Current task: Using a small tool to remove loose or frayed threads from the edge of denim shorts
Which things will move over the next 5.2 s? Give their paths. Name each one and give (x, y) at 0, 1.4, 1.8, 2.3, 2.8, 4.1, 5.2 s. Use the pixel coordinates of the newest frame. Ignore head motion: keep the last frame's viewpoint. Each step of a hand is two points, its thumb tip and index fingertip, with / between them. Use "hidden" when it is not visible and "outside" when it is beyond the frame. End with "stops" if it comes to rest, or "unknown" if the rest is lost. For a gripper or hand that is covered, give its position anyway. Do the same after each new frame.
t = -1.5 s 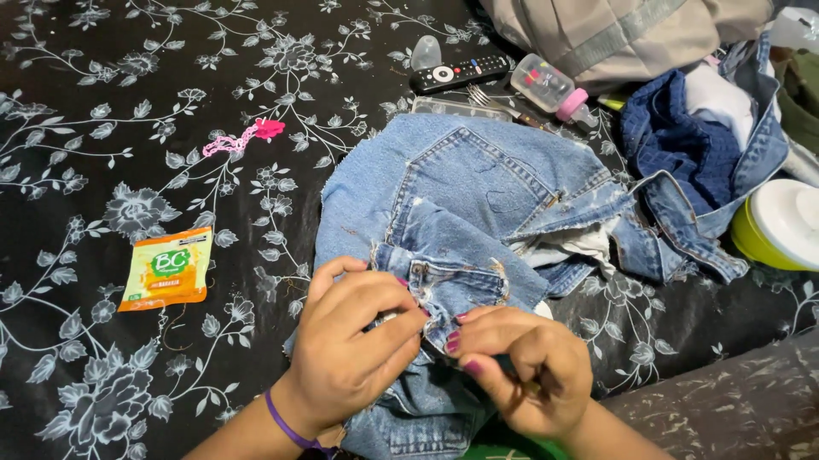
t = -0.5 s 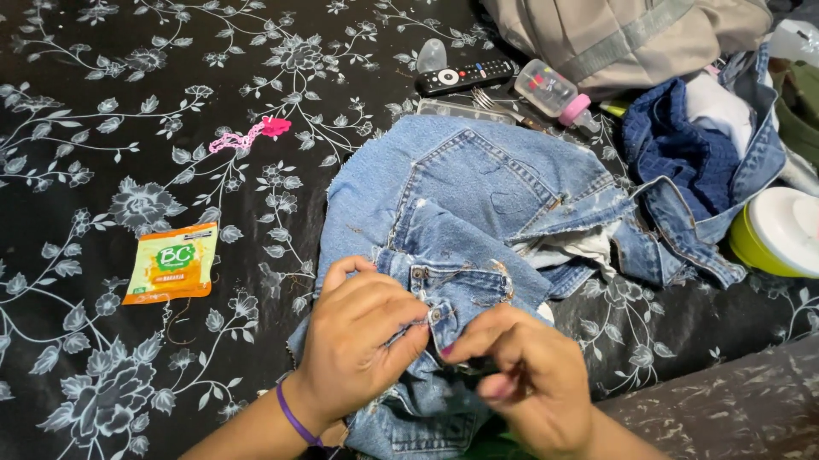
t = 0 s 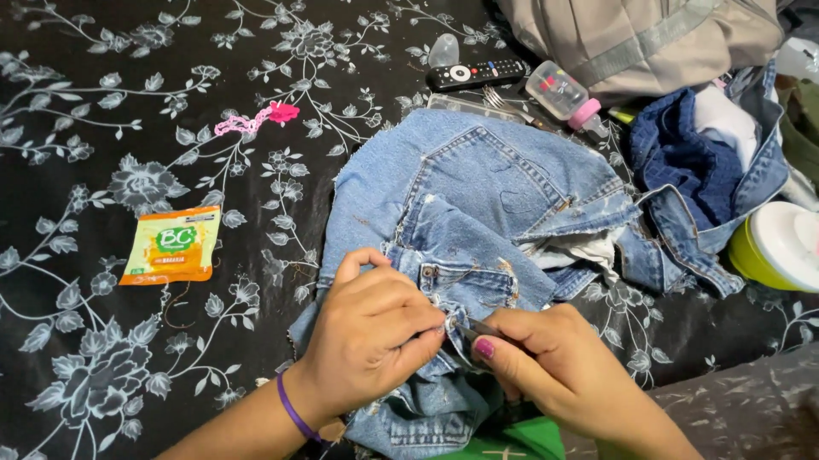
small thread snips: (484, 335) (468, 335) (475, 349) stops
right hand: (475, 341)/(509, 381) (460, 344)/(484, 374) (484, 321)/(448, 356) (466, 315)/(464, 345) (479, 321)/(467, 355) stops

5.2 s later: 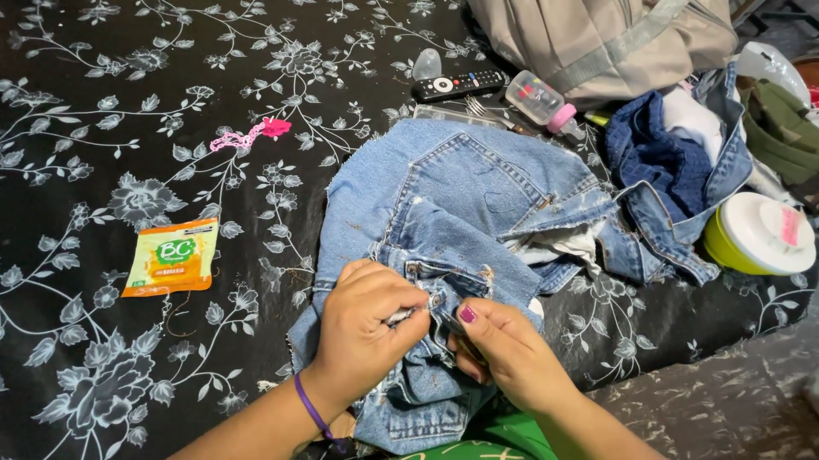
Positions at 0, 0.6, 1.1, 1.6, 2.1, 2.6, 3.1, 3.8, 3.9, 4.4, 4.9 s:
small thread snips: (462, 337) (461, 337) (459, 337) (467, 330) (466, 332) (467, 331) (488, 324) (492, 302) (495, 296) (495, 304) (485, 312)
left hand: (430, 304)/(427, 309) (432, 305)/(428, 314) (432, 305)/(428, 309) (425, 298)/(427, 305) (430, 300)/(432, 300) (434, 307)/(434, 304) (432, 316)/(433, 315) (421, 309)/(424, 317) (418, 307)/(420, 313) (447, 342)/(449, 331) (430, 311)/(432, 304)
right hand: (462, 311)/(461, 344) (460, 312)/(468, 346) (457, 309)/(451, 345) (475, 300)/(461, 332) (464, 301)/(456, 338) (466, 300)/(457, 343) (434, 341)/(458, 309) (462, 307)/(459, 312) (465, 298)/(459, 298) (470, 292)/(463, 291) (459, 304)/(453, 305)

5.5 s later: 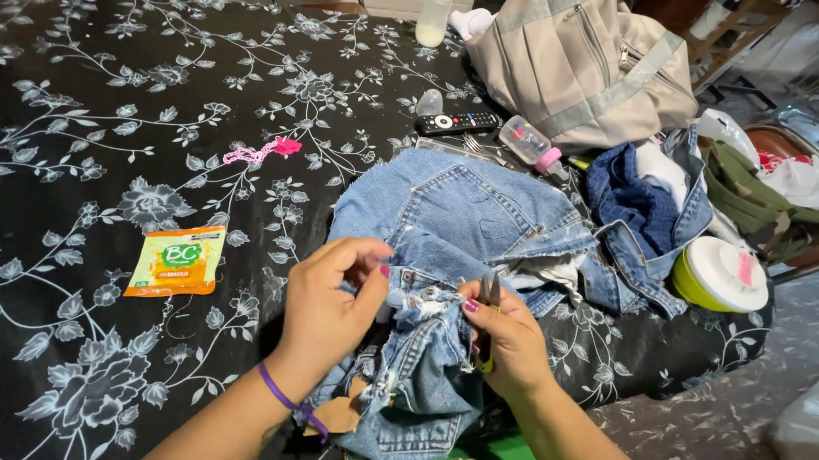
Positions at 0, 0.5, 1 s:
small thread snips: (486, 319) (508, 295) (487, 271)
left hand: (379, 271)/(393, 261) (425, 336)/(401, 347) (374, 253)/(382, 268)
right hand: (462, 304)/(460, 303) (488, 281)/(486, 273) (468, 275)/(474, 248)

